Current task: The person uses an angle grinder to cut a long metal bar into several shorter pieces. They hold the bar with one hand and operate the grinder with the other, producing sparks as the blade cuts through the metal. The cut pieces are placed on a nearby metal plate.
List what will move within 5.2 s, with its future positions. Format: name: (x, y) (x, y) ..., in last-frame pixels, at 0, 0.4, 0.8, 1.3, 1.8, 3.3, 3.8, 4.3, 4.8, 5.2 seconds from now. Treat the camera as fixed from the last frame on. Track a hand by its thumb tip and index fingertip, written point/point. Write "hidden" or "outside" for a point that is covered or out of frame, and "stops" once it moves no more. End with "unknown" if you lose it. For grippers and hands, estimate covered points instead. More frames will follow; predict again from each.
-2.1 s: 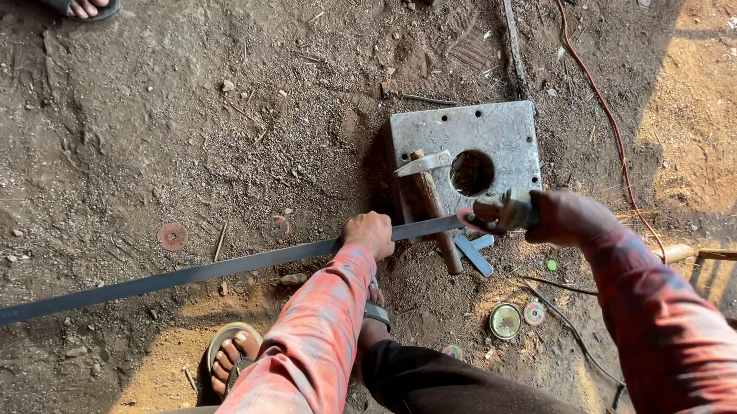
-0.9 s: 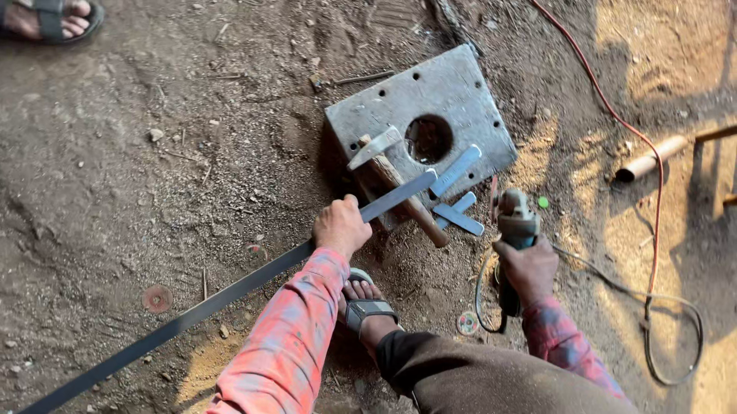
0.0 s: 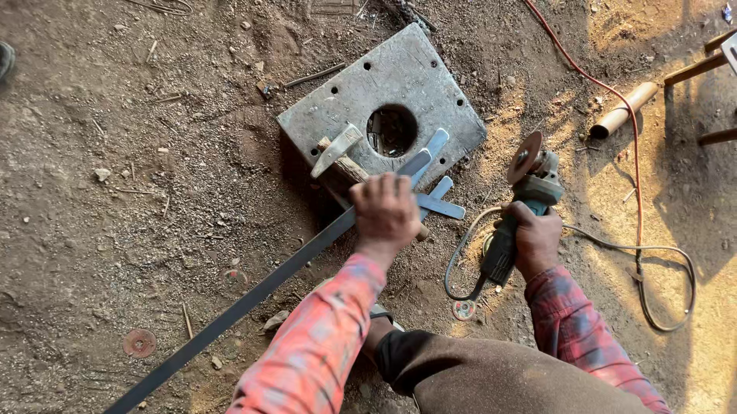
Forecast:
angle grinder: (526, 205) (538, 200) (546, 193) (530, 201) (523, 198) (484, 242) (421, 237) (418, 235) (480, 238) (507, 226)
long flat metal bar: (271, 283) (262, 289) (262, 289) (286, 281) (283, 275) (156, 384) (162, 354) (167, 345) (175, 344) (171, 349)
short flat metal piece: (432, 152) (440, 137) (483, 173) (413, 163) (412, 163) (400, 167) (394, 162) (395, 162) (409, 150) (404, 114)
left hand: (406, 192)/(402, 182) (436, 161)/(428, 148) (463, 171)/(464, 161) (399, 178)/(391, 160) (405, 181)/(391, 167) (399, 175)/(383, 154) (393, 172)/(378, 147) (392, 172)/(380, 150) (394, 169)/(396, 170) (394, 130)/(392, 131)
right hand: (513, 205)/(520, 202) (526, 189)/(528, 191) (538, 182)/(539, 184) (525, 186)/(524, 189) (508, 188)/(513, 190) (472, 255)/(472, 238) (417, 256)/(418, 239) (413, 248)/(410, 230) (470, 251)/(471, 239) (498, 229)/(496, 224)

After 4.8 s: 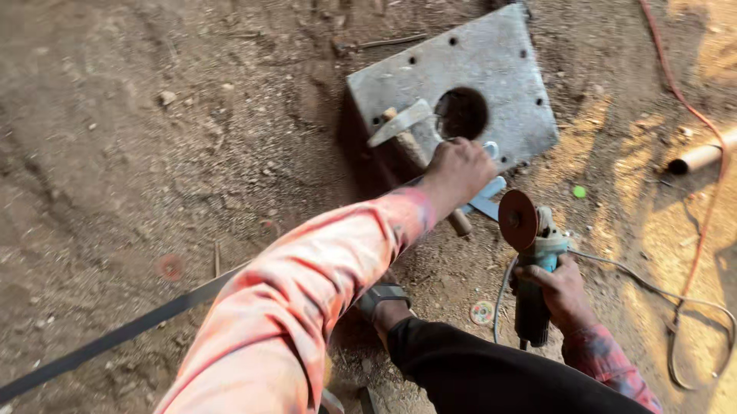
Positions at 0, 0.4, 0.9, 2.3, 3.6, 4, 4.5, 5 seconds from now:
angle grinder: (538, 260) (570, 255) (569, 241) (524, 219) (521, 194) (519, 186) (526, 195) (517, 182)
long flat metal bar: (225, 282) (219, 286) (219, 286) (255, 262) (244, 269) stops
short flat metal piece: (488, 151) (495, 112) (428, 72) (409, 84) stops
left hand: (467, 166)/(467, 168) (479, 127)/(476, 127) (420, 82)/(411, 64) (392, 180)/(371, 203) stops
right hand: (524, 271)/(526, 258) (560, 256)/(558, 250) (552, 241)/(557, 234) (511, 230)/(513, 221) (503, 204)/(508, 192) (503, 198)/(507, 184) (509, 211)/(516, 195) (502, 193)/(505, 176)

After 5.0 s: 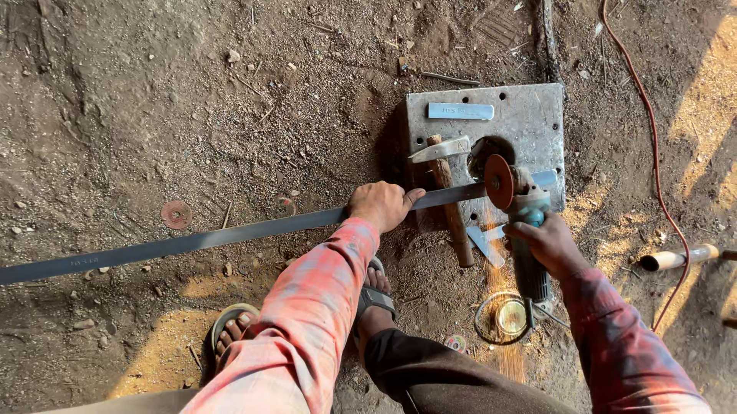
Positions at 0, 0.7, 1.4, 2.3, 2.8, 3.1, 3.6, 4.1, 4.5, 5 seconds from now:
angle grinder: (527, 221) (528, 232) (528, 231) (527, 228) (527, 230) (525, 224) (527, 232) (524, 224) (530, 230) (538, 232)
long flat metal bar: (276, 227) (278, 226) (281, 227) (282, 226) (282, 227) (282, 226) (285, 224) (327, 214) (423, 192) (289, 225)
right hand: (513, 227)/(517, 214) (512, 240)/(516, 228) (515, 240)/(517, 229) (510, 237)/(512, 224) (510, 237)/(512, 231) (509, 235)/(512, 227) (510, 242)/(511, 235) (513, 236)/(517, 217) (513, 242)/(515, 224) (521, 244)/(523, 227)

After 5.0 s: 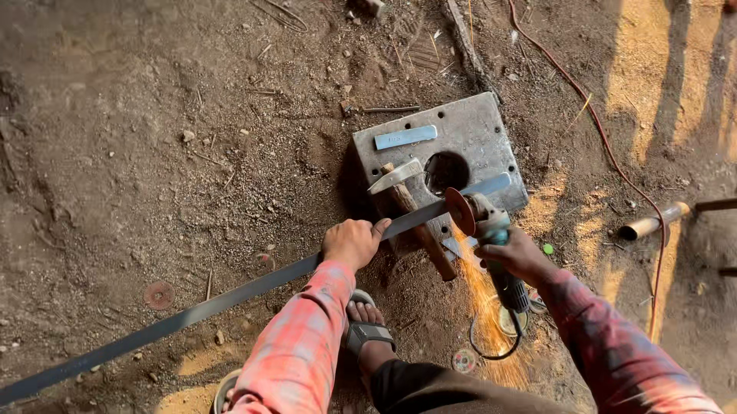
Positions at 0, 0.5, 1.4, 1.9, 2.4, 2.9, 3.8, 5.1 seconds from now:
angle grinder: (495, 238) (487, 238) (488, 241) (486, 238) (486, 240) (485, 239) (486, 239) (523, 278)
long flat metal bar: (259, 285) (251, 282) (247, 284) (248, 285) (243, 287) (241, 285) (231, 292) (298, 264)
left hand: (389, 219)/(367, 240) (385, 218)/(363, 240) (386, 221)/(363, 242) (386, 222)/(362, 242) (384, 221)/(362, 243) (383, 222)/(361, 243) (383, 224)/(361, 244) (387, 226)/(368, 223)
right hand: (482, 253)/(482, 236) (476, 252)/(475, 242) (474, 255)/(475, 251) (472, 248)/(474, 241) (473, 255)/(476, 248) (472, 253)/(472, 246) (473, 250)/(472, 237) (513, 273)/(511, 272)

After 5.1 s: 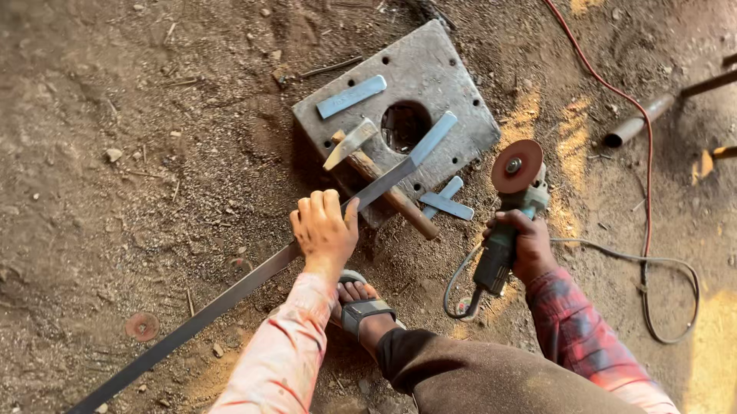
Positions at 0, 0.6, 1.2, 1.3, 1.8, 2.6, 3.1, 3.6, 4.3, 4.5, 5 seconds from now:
angle grinder: (514, 219) (535, 217) (536, 215) (536, 215) (565, 216) (524, 214) (520, 218) (516, 214) (513, 217) (511, 218) (501, 227)
long flat metal bar: (244, 286) (256, 275) (256, 275) (256, 275) (256, 275) (290, 267) (289, 265) (302, 259) (316, 251) (313, 253) (304, 259)
short flat metal piece: (447, 206) (431, 199) (468, 212) (436, 208) (423, 198) (396, 178) (396, 174) stops
left hand: (356, 200)/(335, 201) (471, 222)/(468, 208) (446, 225)/(451, 207) (444, 224)/(449, 210) (470, 242)/(464, 239) (393, 192)/(384, 179) (393, 188)/(383, 176) stops
right hand: (503, 216)/(501, 214) (529, 207)/(527, 209) (534, 199)/(533, 199) (536, 198)/(535, 198) (570, 198)/(562, 200) (520, 202)/(518, 205) (513, 207)/(511, 209) (504, 211)/(503, 211) (500, 214)/(504, 208) (498, 215)/(502, 210) (489, 229)/(490, 220)

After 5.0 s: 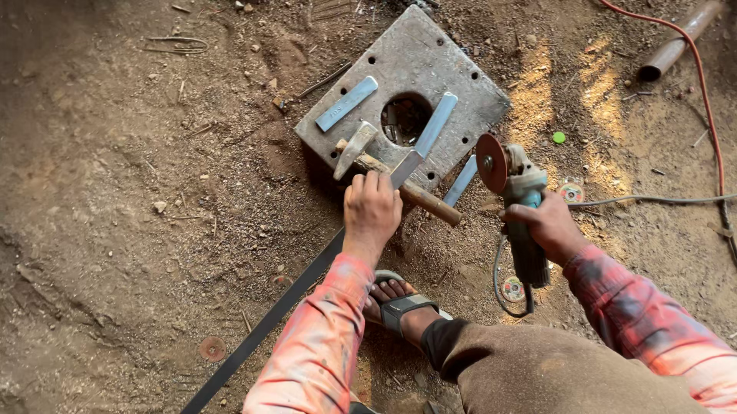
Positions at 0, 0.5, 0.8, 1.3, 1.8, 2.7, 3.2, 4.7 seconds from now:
angle grinder: (524, 207) (488, 233) (447, 237) (438, 232) (444, 231) (518, 183) (496, 105) (479, 98)
long flat metal bar: (301, 285) (210, 384) (218, 358) (220, 352) (225, 352) (245, 339) (259, 315) (259, 317)
short flat metal piece: (405, 169) (406, 165) (409, 163) (410, 161) (415, 161) (288, 208) stops
left hand: (397, 192)/(385, 179) (389, 190)/(370, 173) (387, 192)/(367, 169) (385, 191)/(365, 169) (387, 193)/(370, 169) (323, 225)/(299, 234) (332, 223)/(326, 251) (336, 223)/(331, 248)
right hand: (509, 212)/(512, 201) (478, 253)/(477, 237) (440, 259)/(439, 241) (428, 252)/(433, 238) (441, 250)/(441, 235) (509, 196)/(508, 190) (500, 133)/(501, 111) (485, 124)/(487, 107)

